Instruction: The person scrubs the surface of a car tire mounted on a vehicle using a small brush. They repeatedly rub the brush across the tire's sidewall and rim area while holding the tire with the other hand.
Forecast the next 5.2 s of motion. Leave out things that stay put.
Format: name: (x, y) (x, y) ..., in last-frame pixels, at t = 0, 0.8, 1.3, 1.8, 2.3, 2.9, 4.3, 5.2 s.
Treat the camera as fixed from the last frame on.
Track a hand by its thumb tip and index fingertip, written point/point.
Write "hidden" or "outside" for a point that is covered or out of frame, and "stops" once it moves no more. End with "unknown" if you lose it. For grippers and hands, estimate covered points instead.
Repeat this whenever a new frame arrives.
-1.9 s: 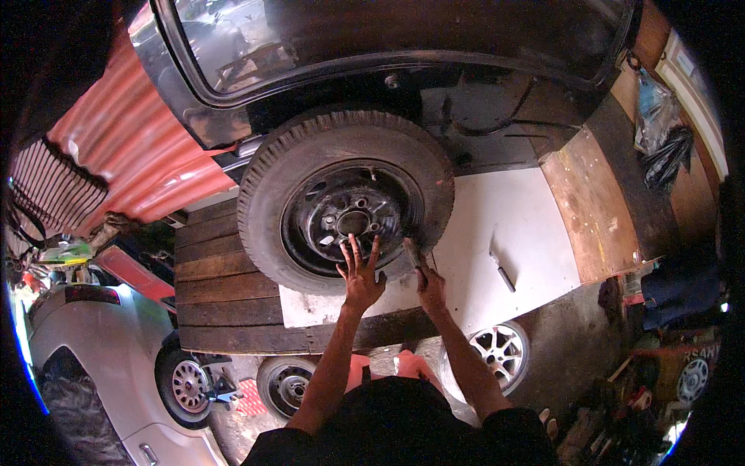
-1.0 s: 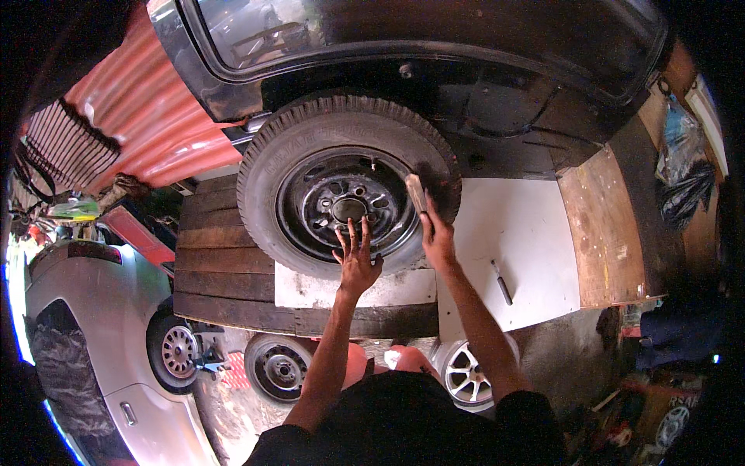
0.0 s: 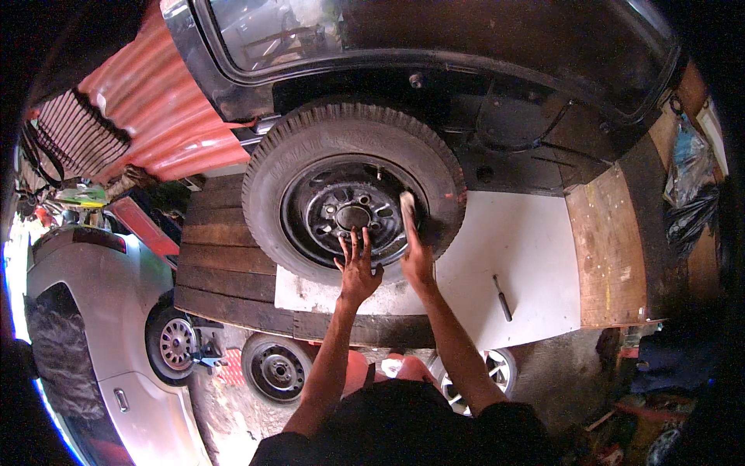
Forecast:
small wooden-handled brush: (409, 212) (411, 229) (413, 239) (403, 260) (359, 202) (359, 182) (323, 196) (331, 197)
right hand: (401, 245)/(409, 210) (410, 256)/(417, 227) (409, 271)/(419, 240) (402, 278)/(409, 259) (346, 224)/(365, 204) (339, 189)/(371, 176) (306, 208)/(335, 193) (308, 219)/(332, 199)

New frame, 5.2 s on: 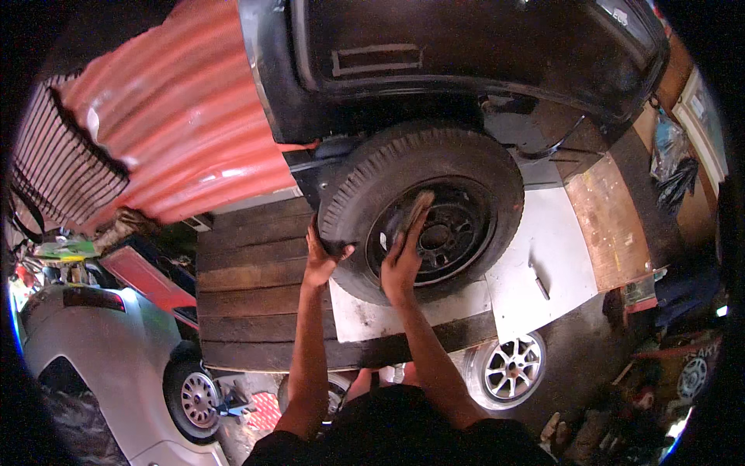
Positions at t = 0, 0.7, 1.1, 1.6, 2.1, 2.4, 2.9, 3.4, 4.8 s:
small wooden-handled brush: (417, 213) (382, 245) (378, 243) (378, 246) (380, 249) (458, 210) (415, 229) (406, 220) (404, 212)
right hand: (392, 239)/(420, 215) (376, 261)/(393, 236) (374, 260)/(392, 236) (376, 269)/(391, 244) (377, 266)/(393, 245) (438, 231)/(456, 212) (411, 251)/(419, 232) (405, 250)/(410, 226) (403, 222)/(429, 215)

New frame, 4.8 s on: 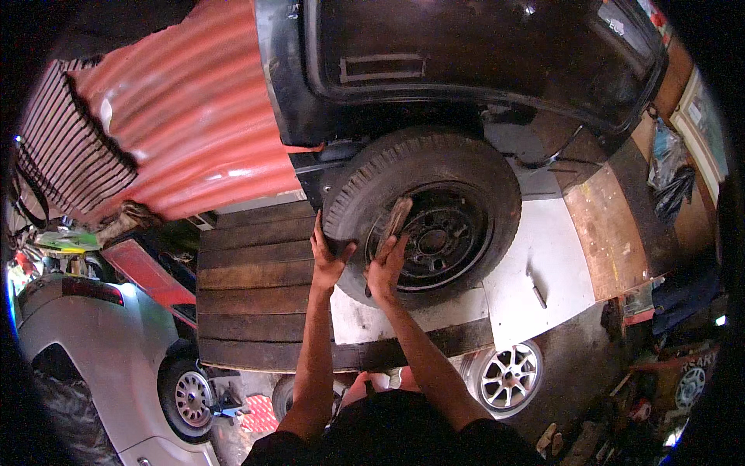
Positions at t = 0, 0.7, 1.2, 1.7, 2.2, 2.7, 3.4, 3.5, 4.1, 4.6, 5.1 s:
small wooden-handled brush: (396, 221) (383, 229) (392, 221) (415, 203) (372, 251) (371, 283) (375, 289) (372, 291) (482, 288) (457, 194) (484, 194)
left hand: (356, 246)/(319, 213) (351, 249)/(320, 214) (343, 250)/(314, 216) (343, 248)/(314, 214) (344, 245)/(316, 214) (338, 242)/(312, 216) (351, 266)/(314, 240) (350, 268)/(314, 242) (362, 279)/(324, 264) (452, 277)/(437, 253) (456, 267)/(433, 238)
right hand: (394, 231)/(421, 225) (387, 239)/(401, 234) (393, 239)/(407, 233) (399, 229)/(408, 222) (374, 264)/(383, 251) (374, 295)/(379, 280) (388, 308)/(388, 292) (389, 308)/(388, 294) (482, 297)/(487, 286) (471, 210)/(473, 191) (490, 216)/(491, 205)

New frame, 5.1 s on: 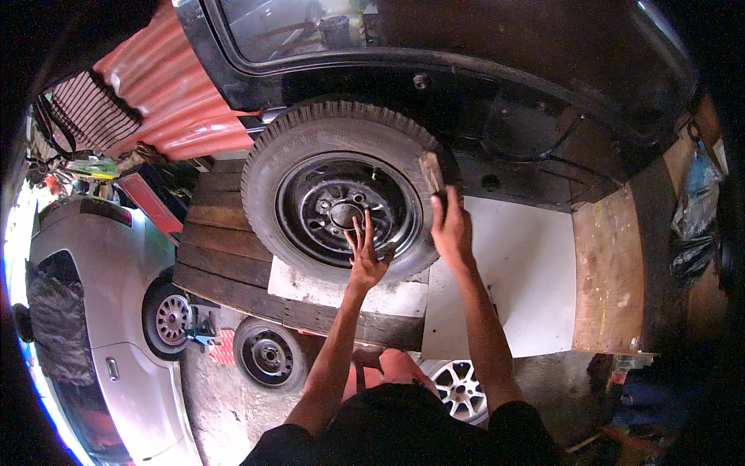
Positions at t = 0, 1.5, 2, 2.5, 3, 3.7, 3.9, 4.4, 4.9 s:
small wooden-handled brush: (434, 179) (392, 273) (384, 282) (357, 282) (449, 267) (386, 278) (391, 268) (360, 266) (334, 276)
left hand: (390, 253)/(366, 214) (331, 301)/(328, 259) (304, 323)/(306, 285) (279, 305)/(279, 269) (302, 313)/(309, 279) (336, 337)/(333, 305) (335, 343)/(333, 314) (328, 345)/(330, 327) (321, 348)/(321, 328)
right hand: (433, 206)/(444, 194) (384, 283)/(397, 276) (375, 285)/(390, 284) (350, 293)/(360, 286) (427, 275)/(444, 269) (388, 287)/(396, 276) (390, 280)/(398, 270) (362, 277)/(370, 265) (340, 288)/(344, 275)

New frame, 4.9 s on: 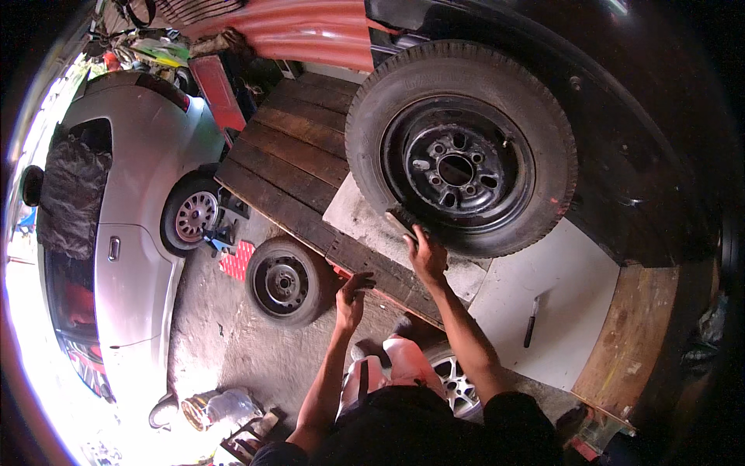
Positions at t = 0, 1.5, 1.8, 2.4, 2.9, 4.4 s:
small wooden-handled brush: (402, 227) (461, 160) (503, 162) (430, 132) (463, 142) (397, 187)
left hand: (360, 297)/(369, 275) (361, 179)/(346, 143) (377, 141)/(351, 89) (377, 152)/(370, 115) (375, 151)/(371, 109) (376, 152)/(367, 114)
right hand: (403, 241)/(411, 230) (448, 170)/(474, 162) (493, 153)/(520, 162) (421, 136)/(456, 128) (428, 149)/(464, 141) (385, 200)/(408, 177)

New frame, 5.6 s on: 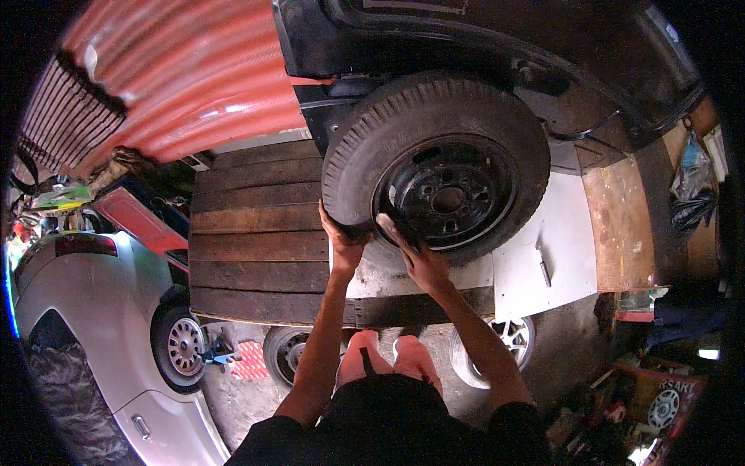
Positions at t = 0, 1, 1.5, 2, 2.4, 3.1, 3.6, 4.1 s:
small wooden-handled brush: (393, 232) (479, 235) (476, 227) (476, 229) (496, 194) (464, 238) (467, 231) (457, 238)
left hand: (372, 233)/(322, 200) (403, 294)/(377, 268) (434, 310)/(412, 288) (430, 309)/(408, 288) (422, 308)/(401, 288) (422, 298)/(401, 277) (419, 314)/(396, 294) (409, 317)/(388, 295)
right hand: (410, 258)/(400, 238) (464, 260)/(483, 237) (464, 256)/(477, 229) (462, 253)/(481, 229) (485, 218)/(502, 194) (452, 258)/(468, 232) (451, 255)/(470, 230) (443, 258)/(455, 236)

